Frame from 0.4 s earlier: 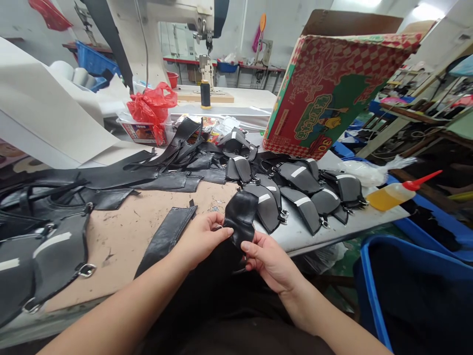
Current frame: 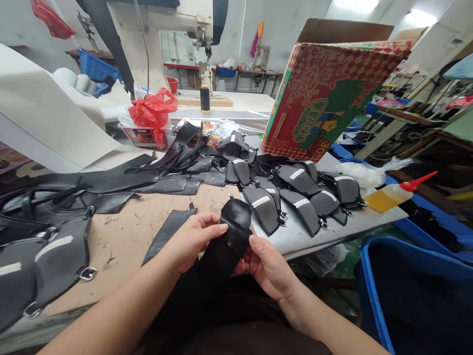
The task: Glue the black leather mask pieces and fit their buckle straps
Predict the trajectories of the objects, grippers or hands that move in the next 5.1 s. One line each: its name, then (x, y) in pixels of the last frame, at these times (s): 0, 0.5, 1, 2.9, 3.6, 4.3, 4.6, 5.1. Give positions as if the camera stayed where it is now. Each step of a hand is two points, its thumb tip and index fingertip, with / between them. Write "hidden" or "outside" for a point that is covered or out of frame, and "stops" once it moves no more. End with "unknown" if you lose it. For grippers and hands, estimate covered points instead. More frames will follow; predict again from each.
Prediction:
black leather mask piece with buckle straps: (229, 240) (225, 249) (236, 245) (197, 286) outside (179, 341) (181, 340) (194, 287)
left hand: (233, 227)/(225, 230) (235, 231)/(222, 233) (232, 248)/(223, 245) unknown
right hand: (243, 241)/(234, 243) (229, 249)/(224, 234) (225, 262)/(226, 237) (238, 322)/(213, 329) outside outside outside (206, 343)/(210, 342)

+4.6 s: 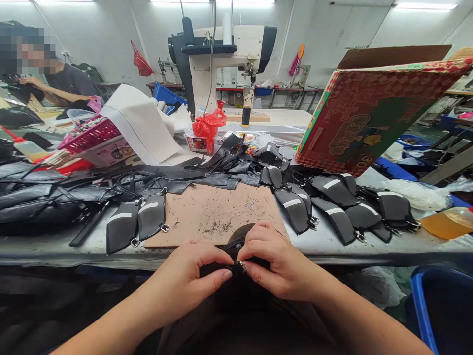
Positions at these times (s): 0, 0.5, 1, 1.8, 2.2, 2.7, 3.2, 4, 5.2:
black leather mask piece with buckle straps: (236, 252) (244, 229) (240, 228) (240, 230) (246, 229) (246, 228) (240, 226) (237, 229) (237, 235)
left hand: (227, 271)/(235, 270) (227, 255)/(231, 258) (238, 270)/(237, 276) (246, 276)/(241, 287) (242, 269)/(240, 274) (242, 269)/(240, 273) (248, 265)/(247, 266) (252, 263)/(254, 254) (249, 267)/(252, 255)
right hand: (243, 262)/(240, 268) (250, 262)/(254, 259) (255, 265)/(254, 271) (255, 293)/(263, 293) (257, 273)/(258, 261) (254, 264)/(258, 270) (256, 261)/(257, 265) (260, 261)/(256, 245) (254, 261)/(257, 258)

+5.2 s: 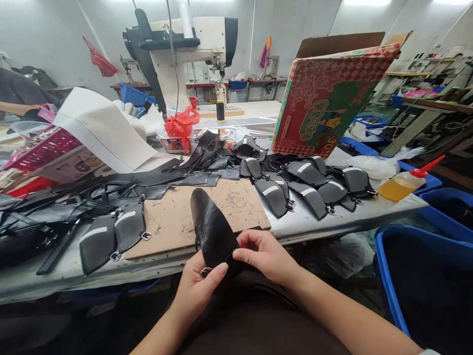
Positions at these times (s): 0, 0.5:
black leather mask piece with buckle straps: (214, 233) (233, 232)
left hand: (228, 261)/(231, 249) (238, 292)/(239, 278)
right hand: (231, 254)/(236, 251) (232, 248)/(225, 236)

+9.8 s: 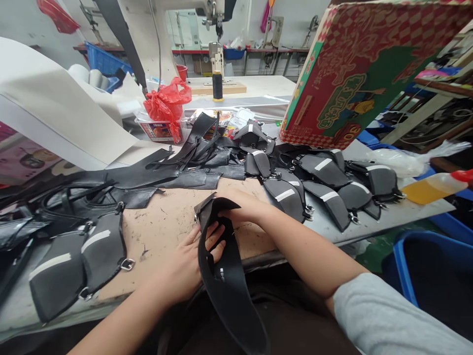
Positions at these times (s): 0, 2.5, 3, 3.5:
black leather mask piece with buckle straps: (225, 261) (258, 233) (251, 224) (254, 225)
right hand: (220, 211)/(208, 213) (216, 244)/(221, 252) unknown

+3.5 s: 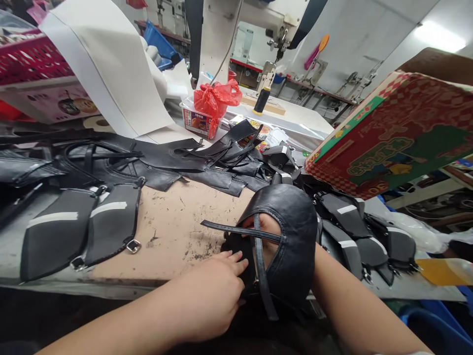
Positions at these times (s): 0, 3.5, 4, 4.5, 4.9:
black leather mask piece with buckle straps: (282, 247) (276, 246) (272, 250) (262, 260) (249, 253)
left hand: (248, 302)/(257, 292) (242, 318)/(253, 307) (238, 323)/(255, 298) (236, 304)/(249, 313) (263, 304)/(251, 263)
right hand: (242, 229)/(239, 237) (239, 241)/(237, 242) unknown

